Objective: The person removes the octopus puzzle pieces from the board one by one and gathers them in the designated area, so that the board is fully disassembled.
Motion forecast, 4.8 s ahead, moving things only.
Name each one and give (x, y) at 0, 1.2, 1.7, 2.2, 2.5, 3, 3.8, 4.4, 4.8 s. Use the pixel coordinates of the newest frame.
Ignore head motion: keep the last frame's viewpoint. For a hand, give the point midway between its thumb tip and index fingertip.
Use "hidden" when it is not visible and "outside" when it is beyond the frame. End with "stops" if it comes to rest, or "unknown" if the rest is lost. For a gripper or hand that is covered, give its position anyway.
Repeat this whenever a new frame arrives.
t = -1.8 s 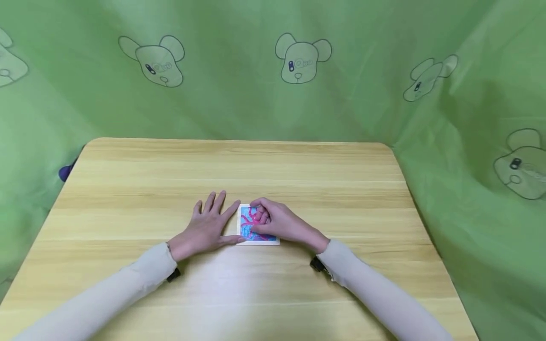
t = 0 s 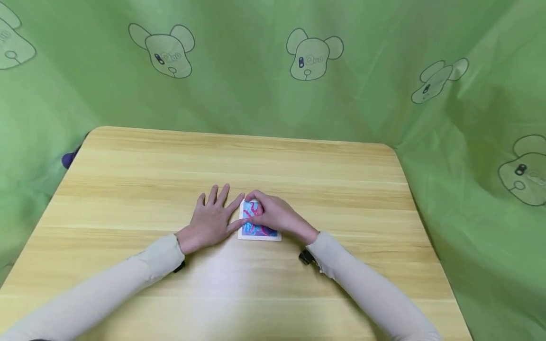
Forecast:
light blue corner puzzle piece with tentacle tip: (248, 207) (247, 206) (248, 206) (247, 205) (248, 206) (248, 206) (250, 205) (279, 203) (300, 206)
right hand: (259, 209) (261, 208) (261, 207) (261, 207) (261, 207) (262, 207) (266, 203) (294, 198) (316, 200)

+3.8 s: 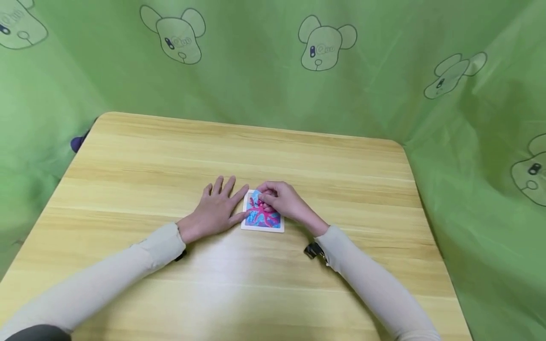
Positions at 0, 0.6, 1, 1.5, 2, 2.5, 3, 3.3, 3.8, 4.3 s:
light blue corner puzzle piece with tentacle tip: (256, 196) (285, 194) (306, 198) (325, 200) stops
right hand: (271, 195) (300, 191) (321, 194) (338, 195) (339, 196) (332, 200) (328, 195) (305, 201) (274, 208) (269, 204)

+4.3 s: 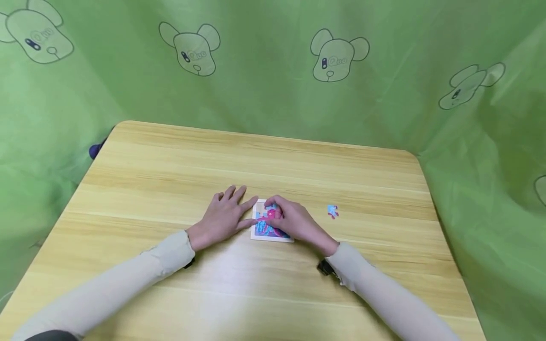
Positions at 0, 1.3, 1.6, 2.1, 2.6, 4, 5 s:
blue edge puzzle piece with octopus head: (272, 210) (272, 210) (273, 208) (273, 207) (275, 206) (334, 204) (350, 211)
right hand: (279, 212) (280, 211) (280, 211) (282, 210) (285, 206) (349, 202) (366, 208)

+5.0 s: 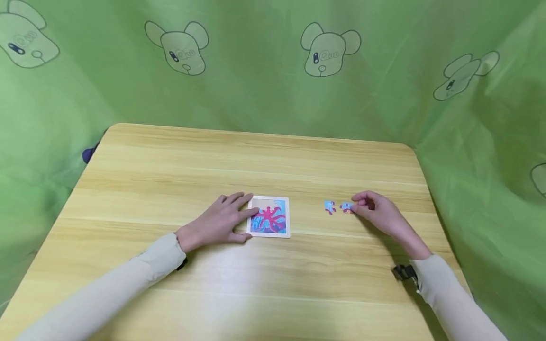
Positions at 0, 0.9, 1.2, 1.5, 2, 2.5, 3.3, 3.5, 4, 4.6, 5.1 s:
light blue corner puzzle piece with pink patch: (280, 207) (280, 207) (280, 207) (280, 207) (281, 206) (281, 206) (280, 204) (281, 204) (300, 203) (333, 205) (357, 208)
right hand: (363, 204) (342, 205) (317, 206) (299, 212) (288, 216) (290, 210) (296, 203) (298, 202) (317, 201) (348, 201) (373, 204)

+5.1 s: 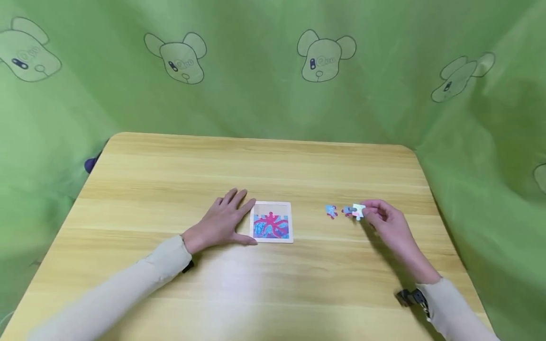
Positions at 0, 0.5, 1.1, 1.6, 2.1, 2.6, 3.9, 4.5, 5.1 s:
light blue corner puzzle piece with pink patch: (358, 211) (370, 216) stops
blue edge puzzle piece with pink tentacles: (259, 222) (259, 222) (259, 222) (259, 222) (259, 222) (259, 222) (260, 221) (263, 216) (291, 219)
right hand: (374, 207) (385, 210) (386, 207) (372, 208) (331, 209) (293, 213) (278, 216) (282, 213) (308, 216)

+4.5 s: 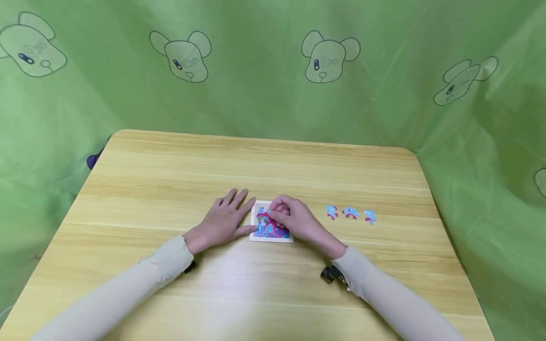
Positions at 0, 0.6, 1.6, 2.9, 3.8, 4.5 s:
blue edge puzzle piece with pink tentacles: (264, 215) (292, 219) (333, 230) (334, 229) hidden (335, 229)
right hand: (283, 213) (310, 216) (350, 227) (349, 225) (307, 215) (287, 222)

